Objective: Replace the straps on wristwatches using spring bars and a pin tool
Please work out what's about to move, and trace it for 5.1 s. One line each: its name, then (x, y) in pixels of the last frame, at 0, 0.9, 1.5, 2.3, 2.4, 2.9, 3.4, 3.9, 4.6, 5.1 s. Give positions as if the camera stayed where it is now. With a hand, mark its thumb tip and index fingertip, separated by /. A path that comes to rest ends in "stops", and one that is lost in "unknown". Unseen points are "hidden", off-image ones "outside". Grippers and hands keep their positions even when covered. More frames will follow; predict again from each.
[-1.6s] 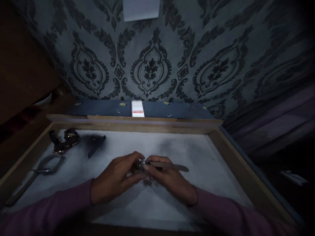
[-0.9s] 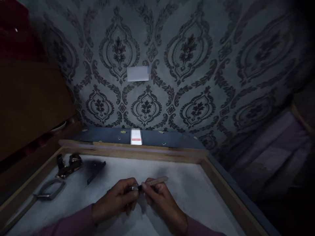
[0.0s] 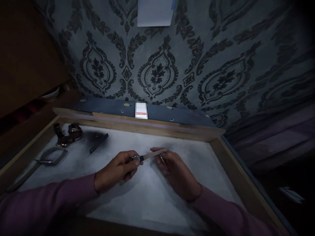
silver wristwatch with one dark strap: (137, 159) (141, 168) (141, 165) stops
metal spring bar pin tool: (162, 159) hidden hidden hidden hidden hidden hidden hidden (147, 165) (148, 168)
left hand: (144, 161)/(140, 166) (148, 173)/(141, 178) (148, 168)/(140, 175) (146, 163)/(140, 172) (146, 164)/(139, 173) (144, 164)/(138, 173) (145, 166)/(140, 174) (145, 166)/(140, 174) (146, 167)/(141, 172) (148, 168)/(141, 173)
right hand: (159, 153)/(154, 152) (154, 152)/(150, 155) (151, 158)/(150, 161) (150, 162)/(150, 170) (150, 163)/(150, 171) (149, 164)/(149, 172) (149, 169)/(149, 177) (150, 168)/(150, 177) (149, 166)/(145, 170) (149, 165)/(147, 175)

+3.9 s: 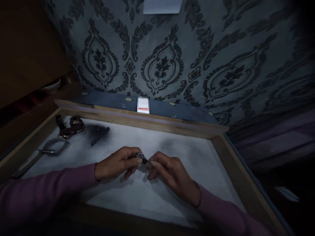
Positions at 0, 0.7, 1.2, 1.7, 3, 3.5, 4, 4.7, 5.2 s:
right hand: (151, 161)/(150, 170) (150, 159)/(146, 164) (150, 158)/(148, 167) (151, 160)/(153, 169) (156, 158)/(146, 162) (155, 161)/(147, 167) (152, 164)/(146, 171) (153, 161)/(145, 165) (152, 163)/(148, 172)

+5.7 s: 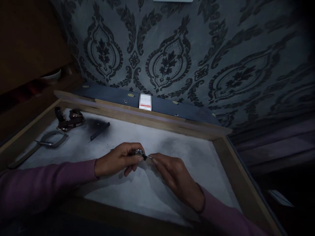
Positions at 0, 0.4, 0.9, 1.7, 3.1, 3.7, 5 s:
metal spring bar pin tool: (150, 157) (150, 157) (149, 159) (152, 157) (163, 143) hidden hidden
left hand: (147, 157)/(142, 162) (148, 158)/(143, 162) (146, 159)/(142, 164) (144, 161)/(148, 155) (148, 152)/(140, 160) (148, 151)/(143, 161) (148, 154)/(141, 163)
right hand: (154, 159)/(148, 168) (155, 159)/(148, 166) (153, 160)/(151, 171) (150, 155)/(155, 171) (164, 143)/(159, 151) (154, 156)/(151, 167) (153, 158)/(152, 170)

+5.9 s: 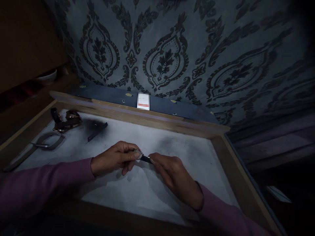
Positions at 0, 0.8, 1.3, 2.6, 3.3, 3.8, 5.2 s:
left hand: (145, 153)/(136, 163) (143, 150)/(142, 160) (144, 151)/(140, 160) (144, 151)/(140, 160) (144, 150)/(140, 161) (143, 149)/(141, 159) (144, 150)/(142, 158)

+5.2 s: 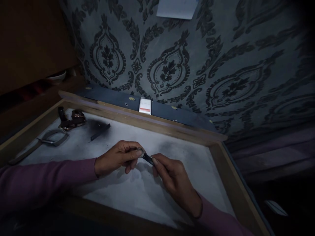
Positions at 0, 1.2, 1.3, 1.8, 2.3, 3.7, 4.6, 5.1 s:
silver wristwatch with one dark strap: (141, 153) (140, 155) (140, 153) (138, 146) (139, 149) (137, 150) (140, 156) (141, 154)
metal spring bar pin tool: hidden hidden hidden (159, 148) (151, 153) hidden (146, 156) (152, 155)
left hand: (146, 151)/(143, 159) (145, 152)/(139, 157) (144, 151)/(138, 156) (143, 147)/(139, 147) (140, 152)/(141, 149) (140, 155)/(141, 150) (145, 160)/(141, 158) (146, 155)/(140, 159)
right hand: (153, 159)/(154, 175) (152, 159)/(150, 171) (152, 157)/(152, 170) (158, 148)/(151, 143) (148, 159)/(146, 164) (155, 153)/(151, 157) (145, 164)/(139, 166) (154, 157)/(146, 152)

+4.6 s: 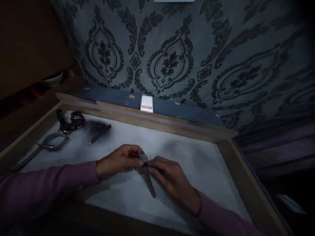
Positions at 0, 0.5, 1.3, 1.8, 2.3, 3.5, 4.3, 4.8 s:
silver wristwatch with one dark strap: (143, 159) (144, 156) (138, 140) (147, 161) (150, 157) (148, 161) stops
short black watch strap: hidden hidden hidden hidden (125, 151) (140, 150) (142, 154) (141, 157)
metal spring bar pin tool: (150, 157) (155, 157) hidden hidden hidden (154, 188) stops
left hand: (149, 163)/(144, 160) (149, 158)/(143, 162) (144, 142)/(137, 143) (147, 163)/(150, 161) (124, 153)/(125, 149) (143, 150)/(136, 160) (144, 154)/(143, 157) (144, 159)/(141, 160)
right hand: (149, 166)/(143, 169) (158, 159)/(149, 153) (156, 157)/(149, 159) (152, 159)/(144, 178) (155, 151)/(161, 164) (149, 161)/(148, 164) stops

